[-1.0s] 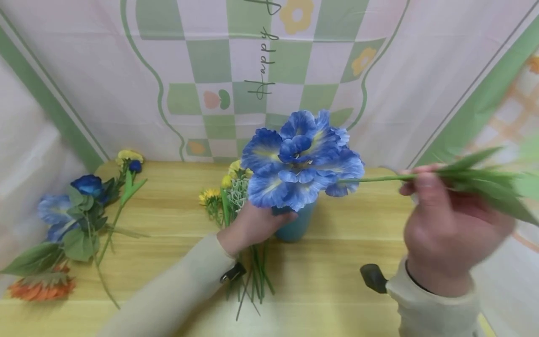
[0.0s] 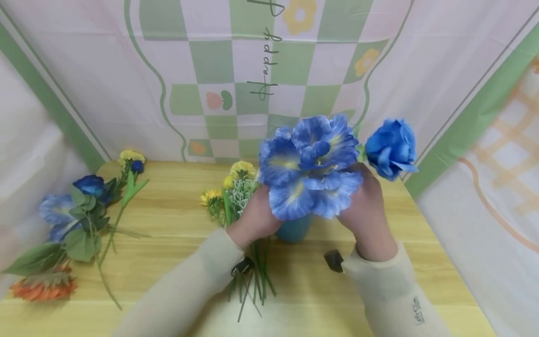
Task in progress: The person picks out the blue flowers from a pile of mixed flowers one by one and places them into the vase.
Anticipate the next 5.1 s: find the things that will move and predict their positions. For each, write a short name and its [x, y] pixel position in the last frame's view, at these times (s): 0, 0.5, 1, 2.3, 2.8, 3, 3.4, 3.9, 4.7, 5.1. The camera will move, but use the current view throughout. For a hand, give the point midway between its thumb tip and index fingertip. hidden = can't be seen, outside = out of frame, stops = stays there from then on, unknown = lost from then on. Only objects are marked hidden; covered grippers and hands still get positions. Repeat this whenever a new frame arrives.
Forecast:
light blue rose: [388, 149] [378, 132] [386, 147] [372, 156] [363, 156] stops
dark blue rose: [88, 190] [88, 190] [88, 190] [88, 190] [88, 190] [88, 190] [88, 190] [88, 189] [43, 144] [217, 177]
left hand: [302, 193] [303, 192] [307, 193] [303, 194] [299, 189] [284, 195] [189, 208] [114, 263] [140, 221] [217, 245]
right hand: [345, 172] [361, 170] [344, 165] [331, 189] [336, 199] [339, 205] [348, 220] [347, 225] [343, 234] [321, 242]

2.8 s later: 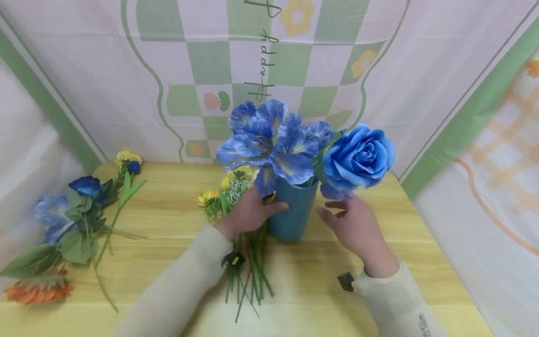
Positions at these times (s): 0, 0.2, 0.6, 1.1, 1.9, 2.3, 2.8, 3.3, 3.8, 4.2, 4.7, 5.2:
dark blue rose: [83, 190] [83, 190] [83, 190] [84, 190] [38, 145] [213, 178] [325, 245] [379, 261] [407, 251] [489, 285] [309, 221] [251, 201]
left hand: [296, 189] [282, 196] [186, 209] [111, 265] [137, 222] [214, 246] [262, 261] [283, 266] [291, 261] [287, 229] [304, 196] unknown
right hand: [333, 200] [336, 206] [345, 221] [344, 225] [340, 235] [318, 243] [307, 251] [299, 258] [320, 246] [396, 234] unknown

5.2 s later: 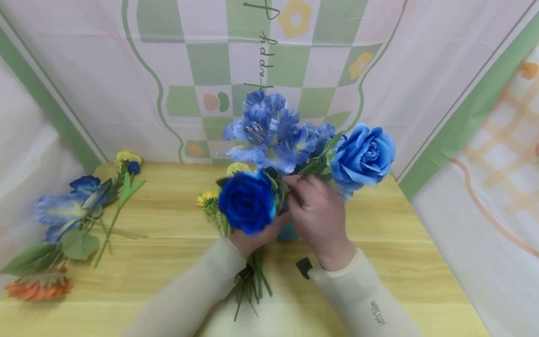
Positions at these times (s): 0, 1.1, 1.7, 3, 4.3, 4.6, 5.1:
dark blue rose: [249, 200] [253, 153] [252, 150] [256, 150] [265, 155] stops
right hand: [301, 184] [289, 181] [288, 184] [294, 190] [339, 216] [325, 208] [310, 195]

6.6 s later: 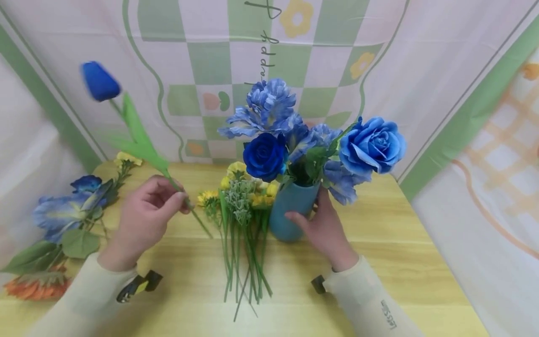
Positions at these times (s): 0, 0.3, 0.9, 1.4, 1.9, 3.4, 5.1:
blue tulip: [102, 82] [44, 149] [187, 188] [273, 135] [249, 171] [271, 131] [278, 140]
left hand: [197, 195] [243, 203] [291, 184] [307, 180] [302, 185] [295, 169] unknown

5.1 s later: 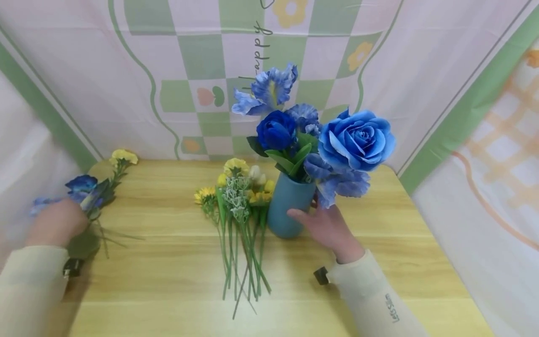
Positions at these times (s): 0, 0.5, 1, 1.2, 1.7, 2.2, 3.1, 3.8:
orange sunflower: hidden hidden hidden [122, 189] [170, 200] [168, 204] [176, 155] [263, 181]

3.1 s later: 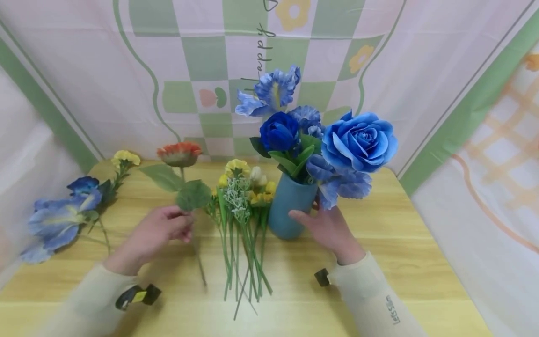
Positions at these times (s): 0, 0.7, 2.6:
orange sunflower: [179, 155] [265, 182] [261, 181]
blue iris: [58, 219] [58, 219] [74, 180]
left hand: [207, 222] [263, 244] [105, 207]

